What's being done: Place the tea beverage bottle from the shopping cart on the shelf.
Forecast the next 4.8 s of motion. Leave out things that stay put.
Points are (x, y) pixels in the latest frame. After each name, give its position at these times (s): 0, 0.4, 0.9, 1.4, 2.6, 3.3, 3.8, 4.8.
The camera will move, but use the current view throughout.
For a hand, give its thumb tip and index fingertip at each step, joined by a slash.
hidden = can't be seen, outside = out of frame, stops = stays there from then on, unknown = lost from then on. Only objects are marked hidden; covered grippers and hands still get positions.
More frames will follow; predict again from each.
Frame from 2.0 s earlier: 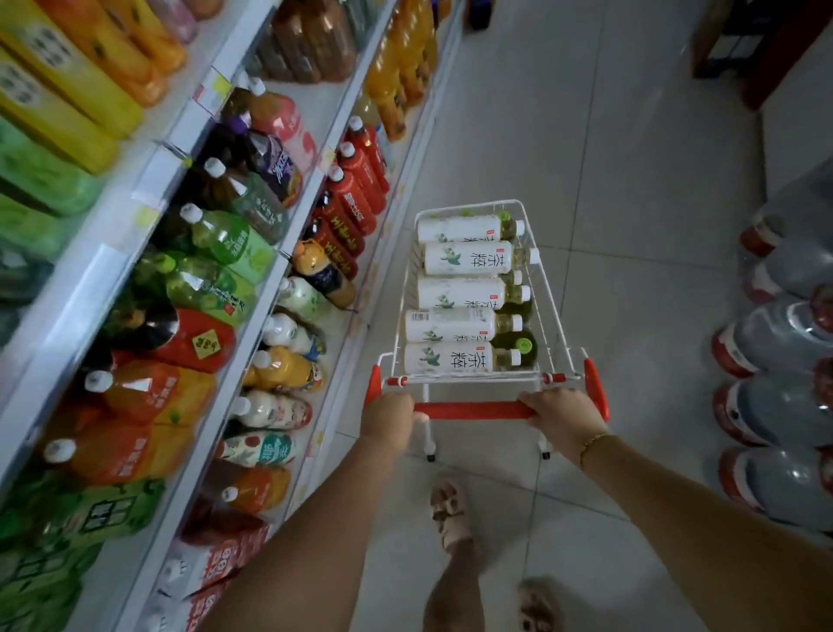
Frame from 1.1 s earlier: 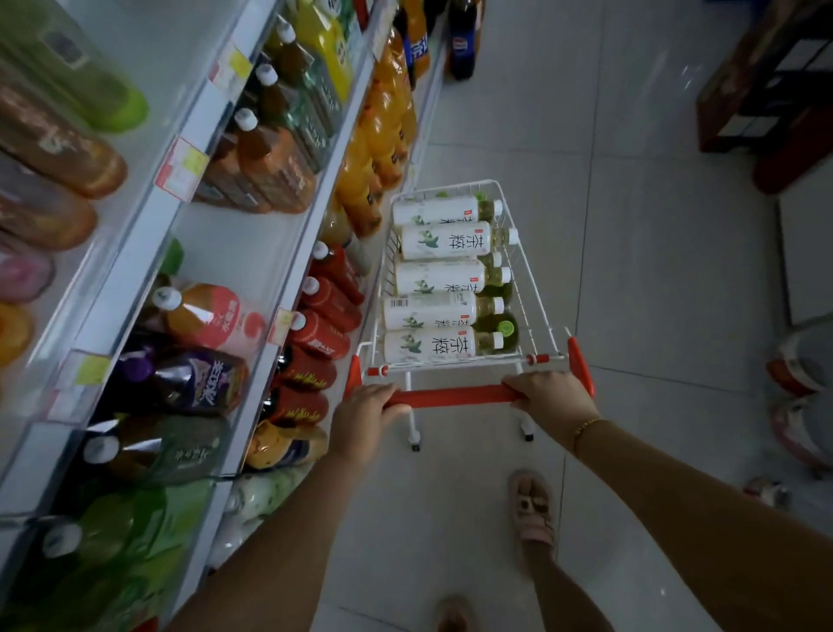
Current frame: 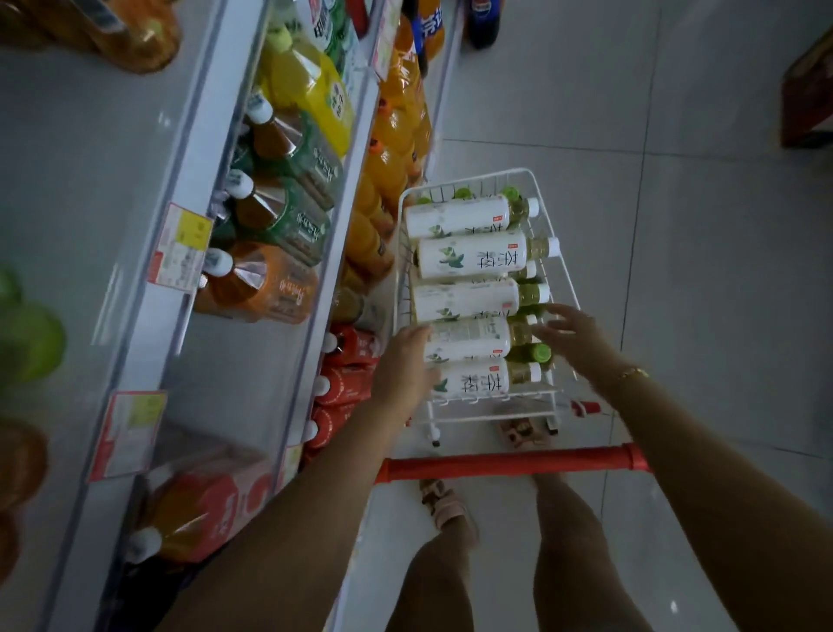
white-label tea bottle: (475, 339) (474, 358) (462, 322) (387, 326) hidden hidden hidden hidden
white-label tea bottle: (479, 379) (479, 379) (473, 395) (454, 357) hidden hidden hidden hidden
left hand: (437, 367)/(432, 324) (456, 355)/(460, 307) (458, 339)/(431, 299) (409, 345)/(354, 321) unknown
right hand: (531, 332)/(539, 316) (507, 329)/(518, 328) (512, 376)/(523, 373) (445, 348)/(454, 335) unknown

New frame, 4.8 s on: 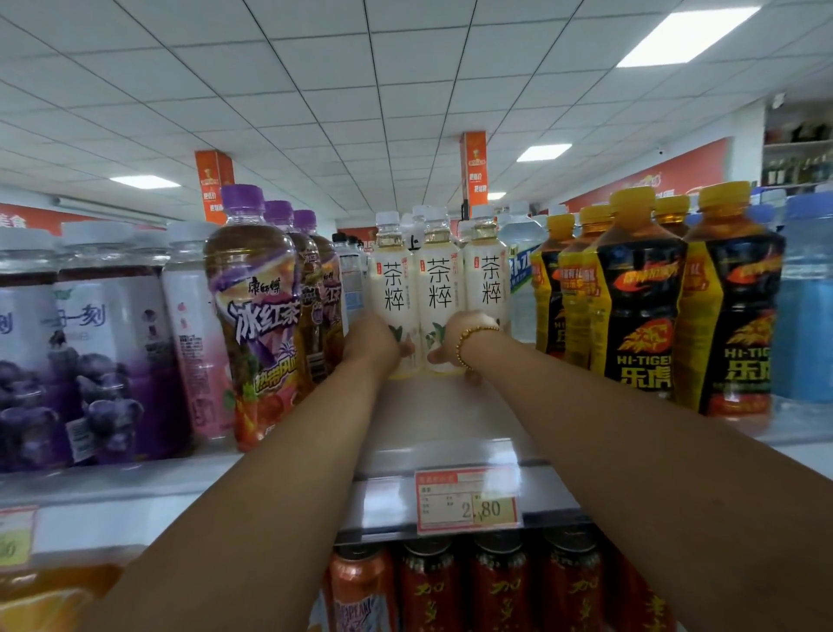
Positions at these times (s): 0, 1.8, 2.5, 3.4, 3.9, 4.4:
white-label tea bottle: outside outside outside outside (361, 268) (385, 317)
white-label tea bottle: outside outside hidden outside (502, 291) (463, 313)
left hand: (415, 347)/(388, 336) outside outside outside (415, 341)/(376, 290) (422, 347)/(398, 336)
right hand: (425, 353)/(464, 338) outside unknown

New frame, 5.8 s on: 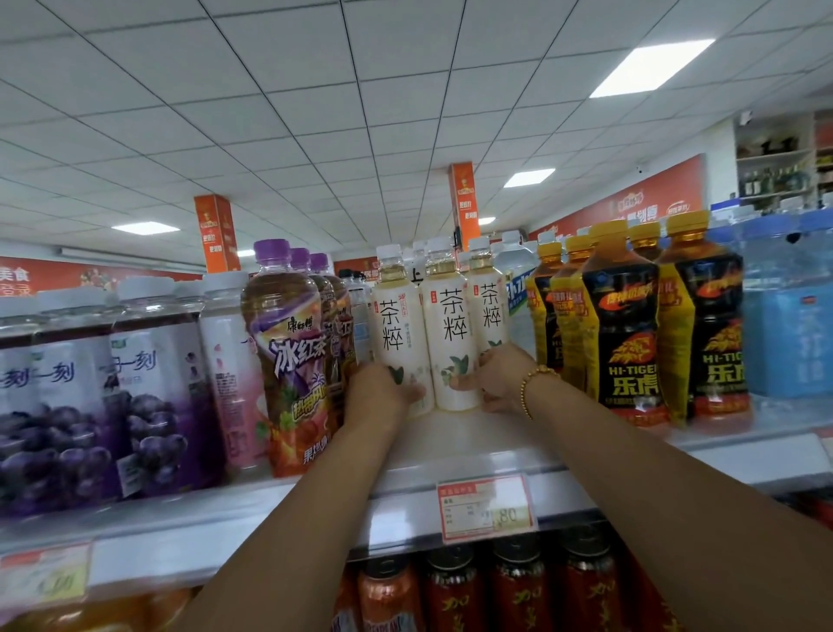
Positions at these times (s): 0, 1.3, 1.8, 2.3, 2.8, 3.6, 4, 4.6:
white-label tea bottle: (401, 334) (473, 378) hidden hidden hidden hidden hidden hidden
white-label tea bottle: hidden hidden outside outside outside outside outside (495, 377)
white-label tea bottle: outside outside outside outside outside hidden hidden (819, 338)
left hand: (423, 387)/(404, 386) outside outside outside outside outside outside (542, 392)/(525, 332)
right hand: (442, 385)/(463, 375) outside unknown

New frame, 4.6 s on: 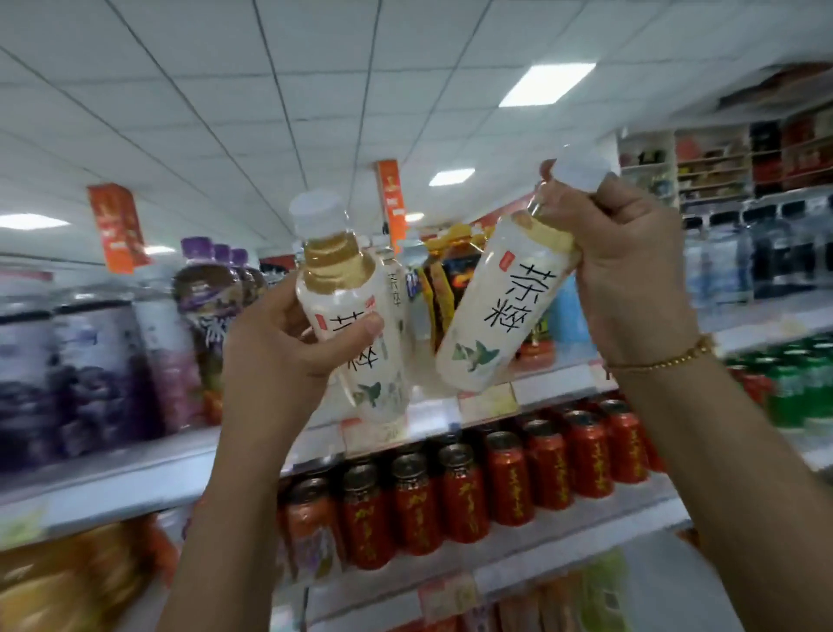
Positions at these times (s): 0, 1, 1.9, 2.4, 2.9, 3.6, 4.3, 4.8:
white-label tea bottle: (351, 319) (320, 319) (318, 319) (316, 319) stops
white-label tea bottle: (510, 287) (369, 310) (395, 300) (389, 298) (393, 287) stops
left hand: (377, 325)/(361, 289) (338, 339)/(315, 318) (345, 348)/(295, 295) (338, 346)/(292, 318) (330, 352)/(296, 330) (635, 525)/(605, 561) unknown
right hand: (530, 198)/(533, 179) (346, 331)/(376, 299) (398, 335)/(413, 314) (386, 337)/(394, 323) (390, 359)/(401, 374) (690, 527)/(709, 563) outside outside

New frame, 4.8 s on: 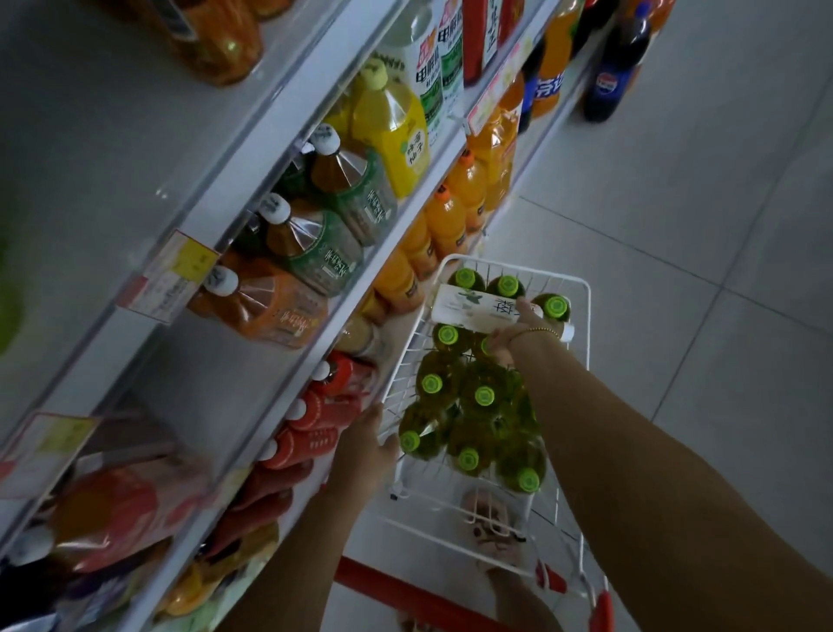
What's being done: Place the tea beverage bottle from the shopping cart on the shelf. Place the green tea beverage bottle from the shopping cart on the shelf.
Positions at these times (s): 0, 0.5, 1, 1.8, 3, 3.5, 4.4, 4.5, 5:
white wire shopping cart with red handle: (479, 430) (479, 430) (479, 430) (479, 430) (479, 430) (479, 430) (474, 435) (478, 431) (549, 377)
white-label tea bottle: (492, 313) (507, 312) (74, 406) hidden hidden hidden hidden hidden hidden
left hand: (398, 432)/(386, 399) (403, 437)/(383, 402) outside/(9, 444) unknown
right hand: (510, 291)/(504, 312) (499, 307)/(520, 309) unknown

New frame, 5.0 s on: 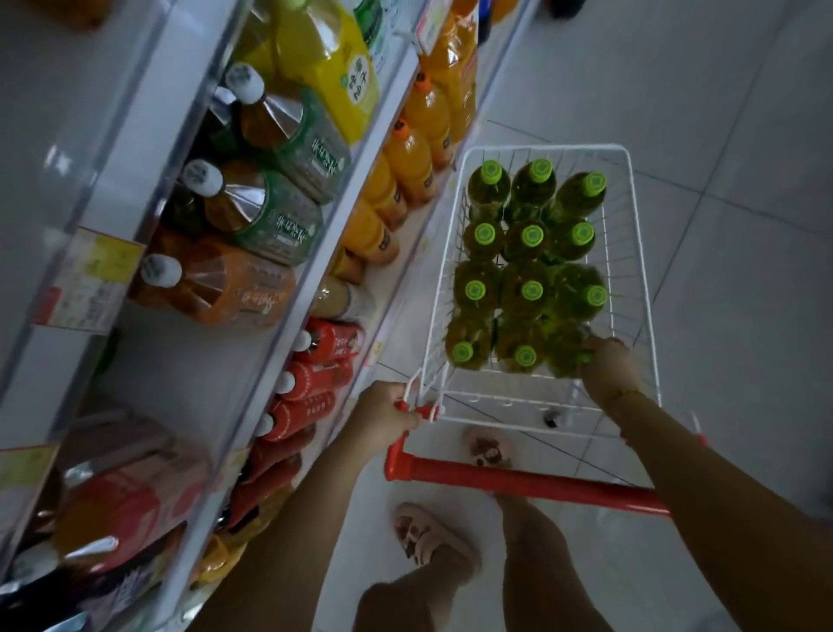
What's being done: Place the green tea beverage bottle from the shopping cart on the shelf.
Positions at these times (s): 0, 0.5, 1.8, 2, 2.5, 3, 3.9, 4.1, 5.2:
white wire shopping cart with red handle: (534, 319) (567, 312) (563, 311) (563, 311) (563, 311) (563, 311) (563, 311) (563, 311) hidden
green tea bottle with green cap: (488, 186) (488, 186) (537, 93) (514, 60) hidden outside outside outside outside
green tea bottle with green cap: (532, 186) (532, 186) (659, 73) outside hidden hidden outside outside outside
left hand: (417, 419)/(420, 409) (462, 346)/(454, 322) (537, 91)/(515, 66) (509, 39)/(470, 17) unknown
right hand: (585, 359)/(583, 346) (619, 346)/(613, 333) (656, 68)/(700, 47) outside unknown

